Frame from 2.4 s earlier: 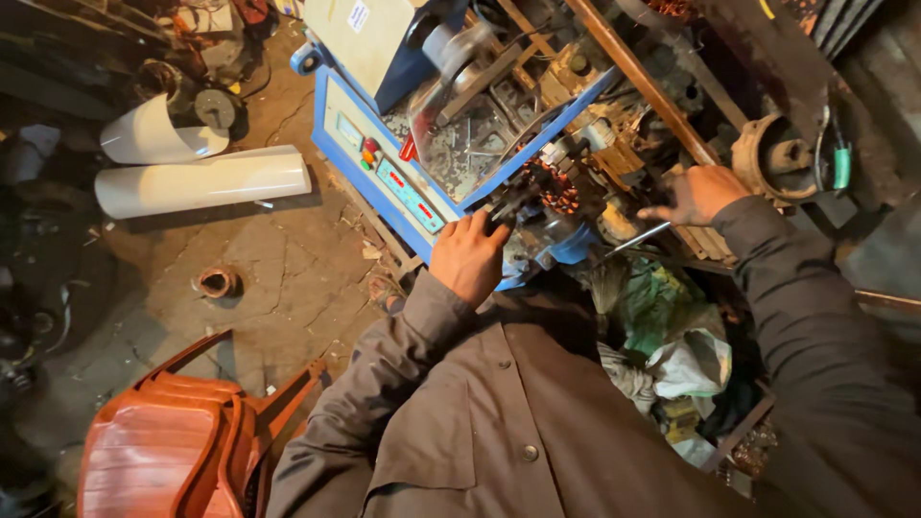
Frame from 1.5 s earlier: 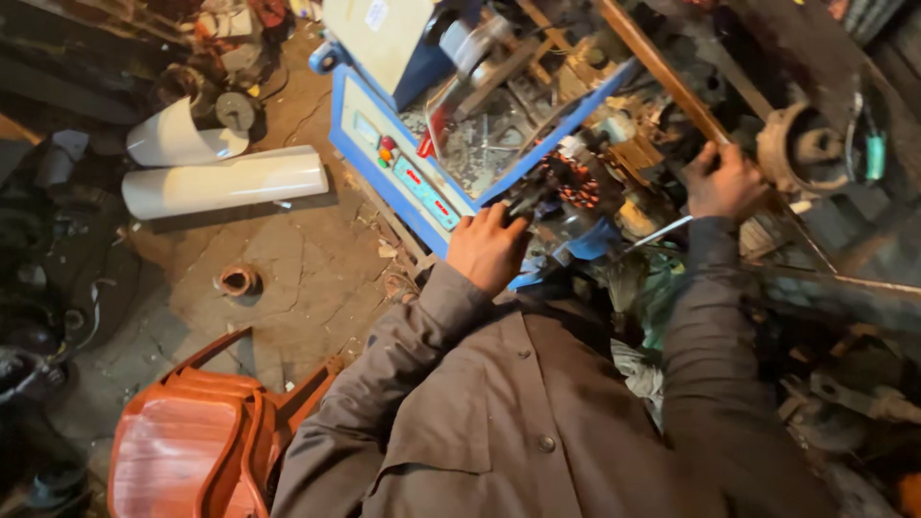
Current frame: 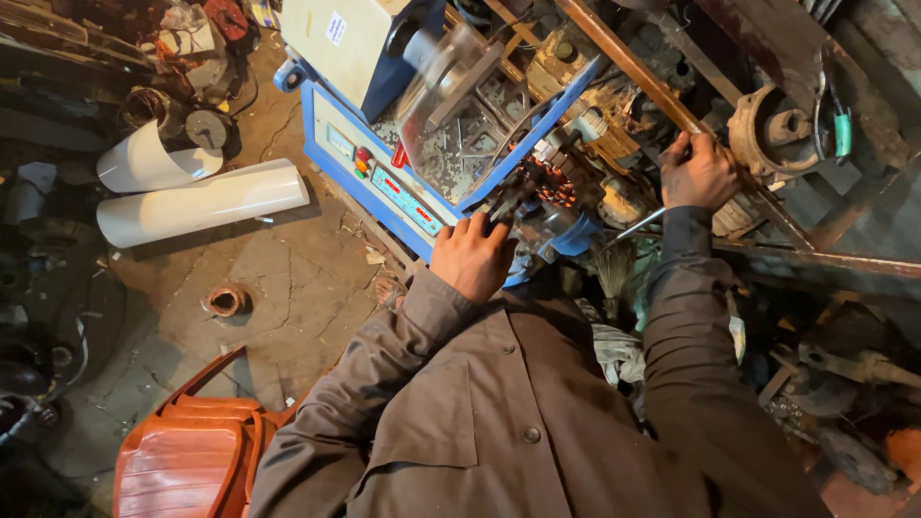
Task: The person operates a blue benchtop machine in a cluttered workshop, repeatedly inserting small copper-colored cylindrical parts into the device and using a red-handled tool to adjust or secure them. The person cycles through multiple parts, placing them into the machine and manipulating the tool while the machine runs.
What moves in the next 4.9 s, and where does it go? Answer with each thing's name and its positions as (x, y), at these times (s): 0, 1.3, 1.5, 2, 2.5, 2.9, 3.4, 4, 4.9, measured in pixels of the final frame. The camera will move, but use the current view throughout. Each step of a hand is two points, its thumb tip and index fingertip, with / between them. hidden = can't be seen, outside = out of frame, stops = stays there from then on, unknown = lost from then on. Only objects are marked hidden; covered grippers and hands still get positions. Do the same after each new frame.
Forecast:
red-handled metal lever: (652, 217) (652, 217) (652, 217) (652, 217) (652, 217) (652, 217) (652, 217) (644, 266) (657, 285)
left hand: (512, 247)/(506, 228) (473, 214)/(469, 206) (397, 174)/(394, 161) (383, 159)/(411, 151) (525, 30)/outside (498, 127)/(492, 114) (484, 204)/(491, 154) (489, 198)/(496, 165) (493, 189)/(491, 165)
right hand: (686, 134)/(693, 143) (689, 133)/(695, 144) (690, 130)/(694, 143) (688, 135)/(692, 147) (692, 134)/(695, 152) (694, 135)/(698, 146) (701, 136)/(699, 146) (665, 226)/(659, 236) (545, 178)/(553, 146)

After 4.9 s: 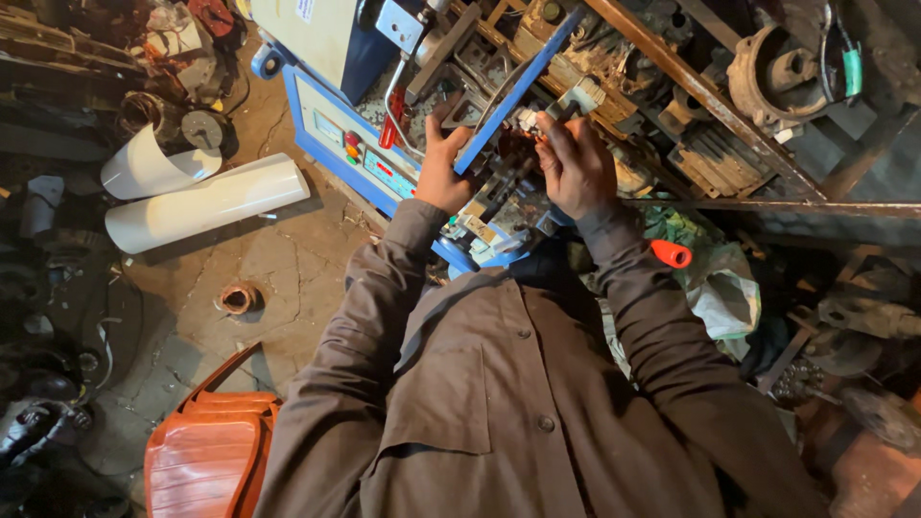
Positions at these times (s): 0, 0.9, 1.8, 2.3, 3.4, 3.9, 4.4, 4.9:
red-handled metal lever: (662, 250) (679, 238) (660, 183) stops
copper-wound stator: (532, 138) (550, 145) (545, 142) (551, 142) (544, 147) stops
left hand: (487, 164)/(483, 139) (490, 165)/(485, 141) (486, 173)/(489, 144) (487, 173)/(490, 143) (474, 186)/(479, 147) (375, 147)/(375, 135) (369, 152)/(376, 153) (417, 187)/(383, 151)
right hand: (539, 148)/(544, 113) (627, 232)/(620, 215) (590, 143)/(574, 123) (575, 130)/(554, 118) (711, 96)/(703, 122) (709, 95)/(702, 114) (711, 97)/(706, 116) (698, 101)/(693, 120)

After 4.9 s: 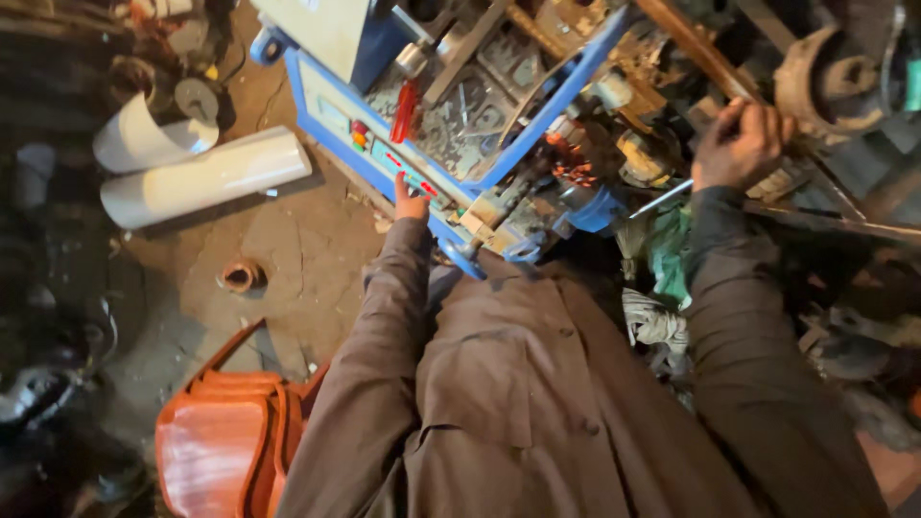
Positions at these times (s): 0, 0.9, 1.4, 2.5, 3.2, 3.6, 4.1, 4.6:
left hand: (431, 182)/(396, 143) (410, 179)/(387, 152) (477, 233)/(446, 193) (496, 223)/(465, 180) (503, 223)/(469, 180) (504, 221)/(474, 182) (502, 219)/(471, 180) (500, 221)/(483, 182)
right hand: (742, 104)/(734, 123) (746, 110)/(739, 121) (733, 103)/(729, 125) (741, 101)/(736, 122) (751, 103)/(743, 121) (662, 137)/(682, 127) (593, 146)/(618, 129) (589, 145)/(610, 137)

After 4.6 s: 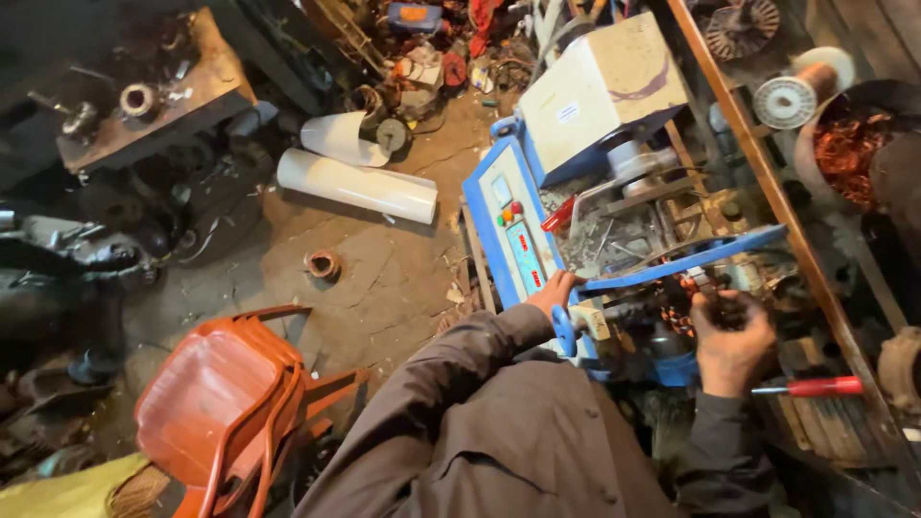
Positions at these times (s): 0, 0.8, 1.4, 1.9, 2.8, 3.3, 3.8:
left hand: (579, 318)/(582, 280) (578, 316)/(573, 270) (578, 316)/(575, 271) (576, 315)/(573, 271) (569, 328)/(573, 292) (628, 343)/(629, 316) (636, 310)/(646, 291)
right hand: (697, 295)/(719, 300) (827, 337)/(830, 354) (793, 348)/(811, 350) (793, 341)/(807, 342) (854, 334)/(848, 351) (860, 345)/(855, 360) (854, 340)/(845, 357)

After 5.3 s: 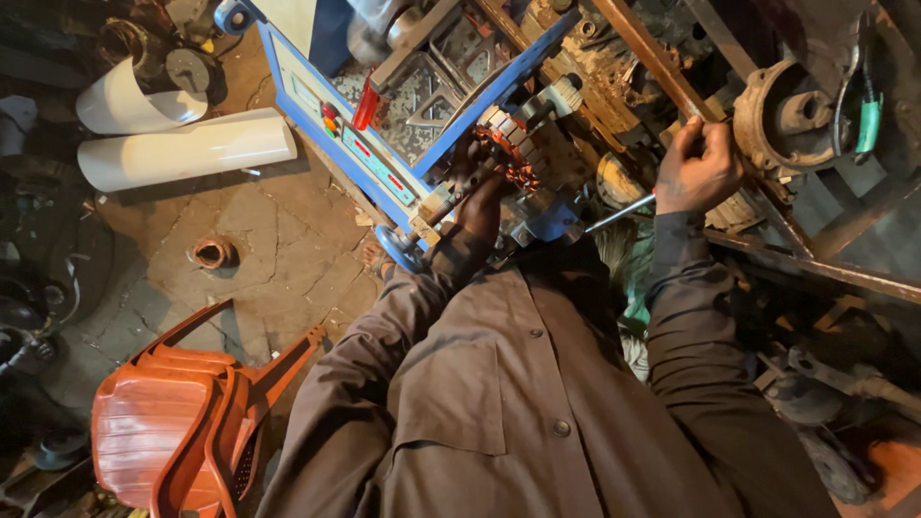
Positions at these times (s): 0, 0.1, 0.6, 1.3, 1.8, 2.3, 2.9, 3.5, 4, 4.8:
left hand: (498, 175)/(488, 141) (499, 177)/(479, 137) (509, 186)/(498, 157) (449, 274)/(430, 230) (457, 255)/(445, 216) (459, 257)/(444, 226) (460, 254)/(444, 225) (462, 254)/(445, 222) (491, 303)/(501, 276) (491, 319)/(506, 283)
right hand: (696, 117)/(694, 137) (696, 116)/(695, 137) (700, 120)/(698, 142) (709, 115)/(708, 143) (711, 118)/(709, 143) (714, 119)/(711, 142) (716, 119)/(713, 141) (714, 118)/(711, 140) (713, 121)/(711, 142) (707, 112)/(704, 139)

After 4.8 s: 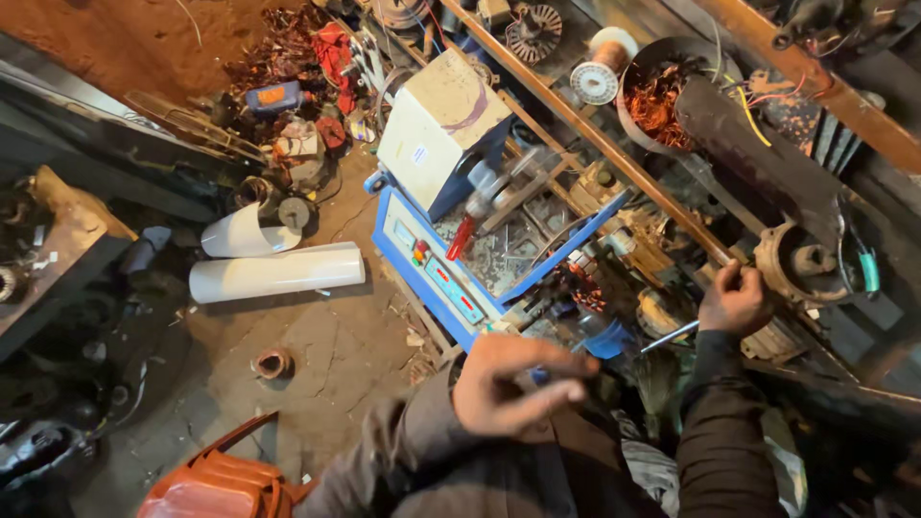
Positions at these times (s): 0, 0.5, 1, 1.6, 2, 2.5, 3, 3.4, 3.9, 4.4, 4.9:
left hand: (569, 395)/(581, 367) (690, 432)/(706, 413) (550, 371)/(553, 358) (551, 354)/(557, 342) (556, 355)/(559, 343) (597, 326)/(647, 356) (550, 354)/(556, 344) (552, 344)/(552, 331) (547, 338)/(551, 329) (519, 311)/(518, 302) (452, 212)/(467, 210)
right hand: (732, 260)/(733, 280) (732, 267)/(733, 284) (738, 265)/(740, 281) (735, 266)/(739, 279) (735, 265)/(738, 280) (738, 262)/(740, 278) (734, 265)/(737, 283) (735, 265)/(738, 282) (736, 265)/(739, 282) (734, 264)/(736, 283) (650, 240)/(657, 238)

